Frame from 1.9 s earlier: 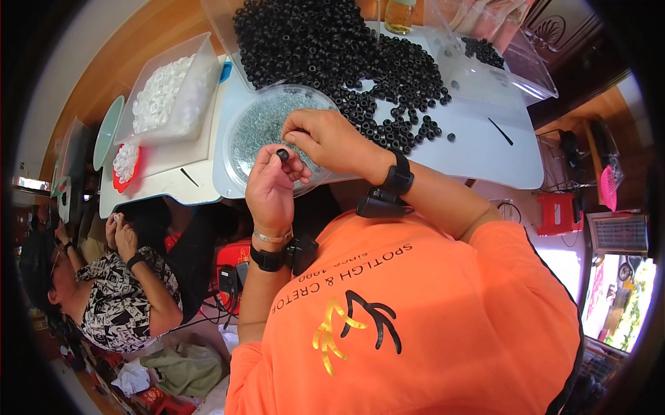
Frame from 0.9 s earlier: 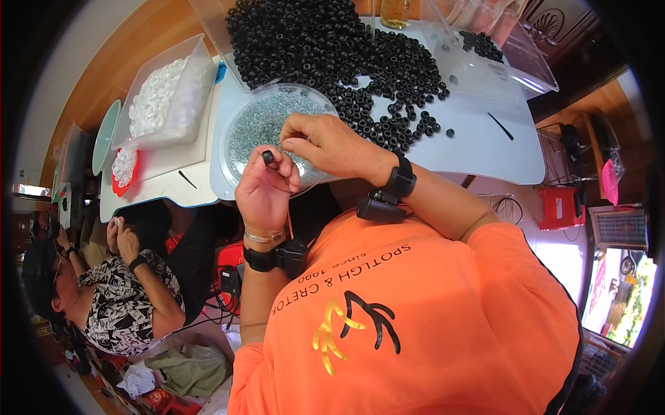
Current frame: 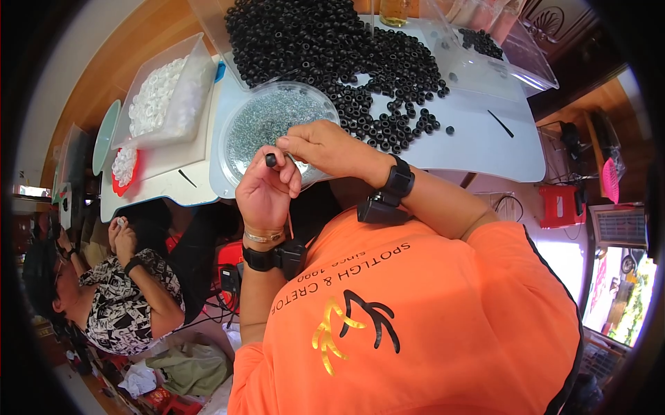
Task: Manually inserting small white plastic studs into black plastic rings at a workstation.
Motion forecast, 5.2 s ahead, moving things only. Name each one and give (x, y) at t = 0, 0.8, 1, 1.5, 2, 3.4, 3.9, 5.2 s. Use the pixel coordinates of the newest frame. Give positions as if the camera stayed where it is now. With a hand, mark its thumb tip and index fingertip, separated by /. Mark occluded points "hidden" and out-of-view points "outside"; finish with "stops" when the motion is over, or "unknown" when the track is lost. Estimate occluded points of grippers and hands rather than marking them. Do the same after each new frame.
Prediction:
black plastic ring: (270, 160) (277, 145) (285, 154) (271, 151) (255, 148) (201, 185) (199, 170) (206, 143)
left hand: (259, 155)/(275, 159) (266, 144)/(278, 143) (277, 150)/(290, 148) (285, 150)/(306, 146) (243, 150)/(262, 146) (192, 189)/(202, 176) (194, 171)/(201, 161) (205, 143)/(209, 136)
right hand: (280, 145)/(289, 158) (294, 133)/(289, 130) (296, 146)/(293, 141) (305, 157)/(291, 150) (358, 142)/(346, 124) (323, 228)/(326, 225) (343, 219)/(344, 214) (434, 136)/(428, 130)

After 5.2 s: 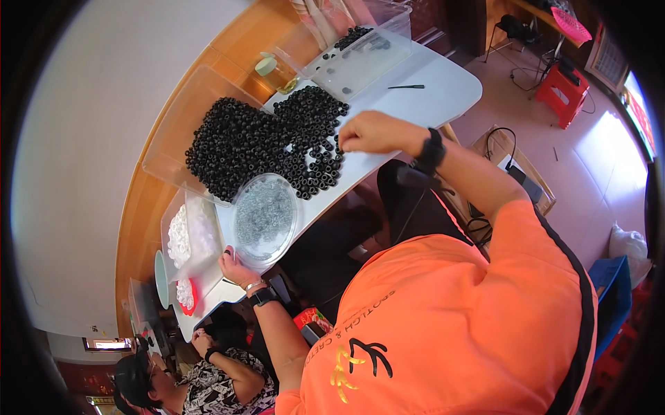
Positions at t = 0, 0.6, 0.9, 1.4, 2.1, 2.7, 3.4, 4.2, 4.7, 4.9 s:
black plastic ring: (226, 252) (228, 252) (229, 255) (230, 258) (220, 263) (226, 260) (234, 256) (227, 269) (255, 218) (283, 210)
left hand: (225, 253)/(226, 247) (225, 255)/(228, 250) (226, 257)/(229, 252) (227, 259)/(229, 253) (220, 263)/(221, 258) (226, 263)/(228, 257) (231, 260)/(232, 251) (224, 273)/(224, 263) (248, 224)/(258, 214) (273, 215)/(286, 207)
right hand: (346, 151)/(343, 150) (327, 131)/(320, 133) (321, 152)/(313, 156) (306, 148)/(303, 150) (314, 151)/(302, 149) (325, 148)/(317, 147) (298, 151)/(288, 157) (298, 153)/(298, 153) (280, 149)/(282, 150) (288, 190)/(288, 189)

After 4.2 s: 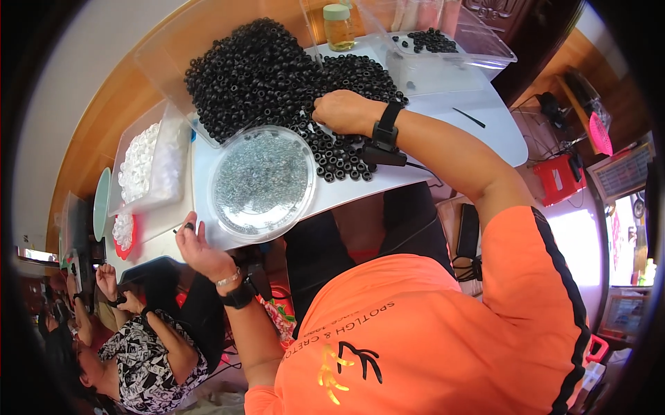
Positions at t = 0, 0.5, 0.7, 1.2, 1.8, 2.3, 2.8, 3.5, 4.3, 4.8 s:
black plastic ring: (189, 226) (276, 187) (317, 191) (315, 207) (316, 204) (320, 207) (324, 209) (323, 203) (324, 215) (329, 210)
small black plastic ring cap: hidden hidden (322, 174) (323, 192) (316, 190) (322, 193) (324, 201) (320, 195) (324, 211) (328, 207)
left hand: (185, 231)/(187, 218) (262, 193)/(281, 184) (302, 193)/(322, 189) (301, 209)/(322, 206) (306, 206)/(321, 200) (311, 209)/(325, 204) (313, 210)/(327, 207) (309, 205)/(324, 199) (311, 215)/(333, 203) (316, 214)/(335, 202)
right hand: (328, 121)/(325, 121) (332, 111)/(331, 113) (330, 168)/(328, 166) (332, 191)/(321, 192) (323, 183)/(310, 187) (330, 187)/(323, 187) (329, 200)/(324, 201) (330, 208)/(322, 189) (334, 216)/(322, 205) (338, 214)/(324, 199)

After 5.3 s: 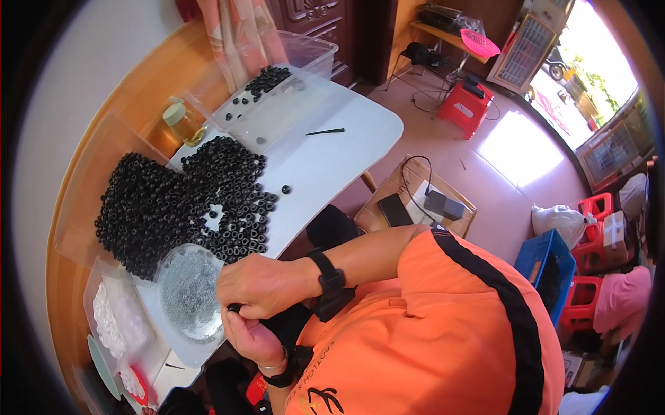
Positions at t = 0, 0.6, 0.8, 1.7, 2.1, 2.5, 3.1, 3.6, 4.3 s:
black plastic ring: (286, 190) (286, 190) (286, 190) (286, 190) (248, 224) (241, 303) (225, 348) stops
left hand: (225, 315)/(231, 290) (221, 318)/(225, 293) (224, 318)/(229, 294) (229, 312)/(240, 301) (237, 301)/(248, 290) (235, 304)/(249, 290) (224, 350)/(236, 342) stops
right hand: (243, 309)/(234, 300) (244, 321)/(229, 313) (241, 313)/(228, 312) (283, 183)/(282, 174) (257, 231)/(250, 219) (249, 304)/(236, 298) (216, 321)/(213, 320) (218, 314)/(219, 311) (203, 306)/(194, 306)

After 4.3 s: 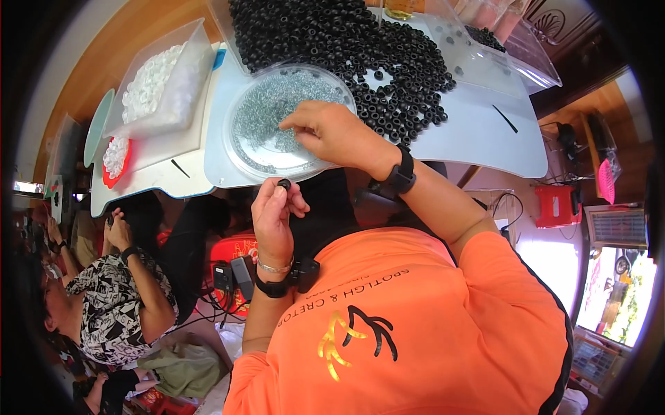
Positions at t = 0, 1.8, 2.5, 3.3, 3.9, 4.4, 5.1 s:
black plastic ring: (284, 185) (308, 177) (323, 185) (327, 181) (345, 163) (341, 165) (346, 171)
left hand: (277, 188)/(294, 189) (305, 178)/(304, 186) (317, 187)/(330, 187) (319, 181)/(334, 185) (335, 164)/(356, 163) (331, 166)/(351, 168) (337, 174)/(353, 172)
right hand: (301, 134)/(292, 126) (319, 177)/(313, 172) (378, 105)/(374, 102) (389, 85)/(391, 82) (356, 135)/(343, 134) (355, 147)/(339, 142) (356, 155)/(350, 152)

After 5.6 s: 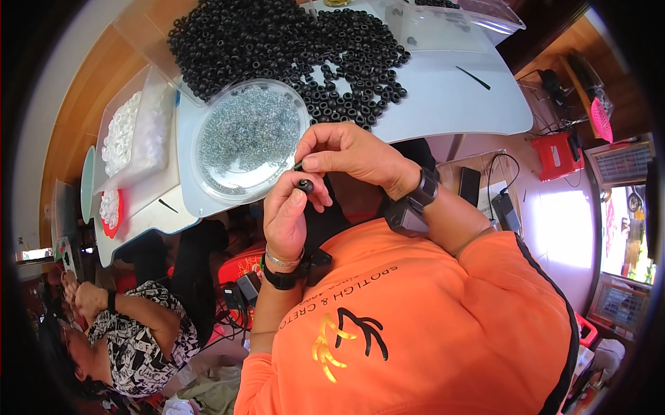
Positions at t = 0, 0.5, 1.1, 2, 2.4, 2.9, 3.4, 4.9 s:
black plastic ring: (304, 186) (304, 185) (299, 177) (302, 172) (306, 173) stops
left hand: (295, 190)/(316, 184) (296, 189)/(317, 184) (287, 179)/(309, 180) (290, 174)/(309, 161) (294, 175)/(314, 165) (295, 174)/(318, 168) (296, 177)/(322, 169) (293, 179)/(320, 165)
right hand: (307, 162)/(300, 162) (308, 161)/(302, 162) (305, 158)/(300, 158) (313, 179)/(295, 157) stops

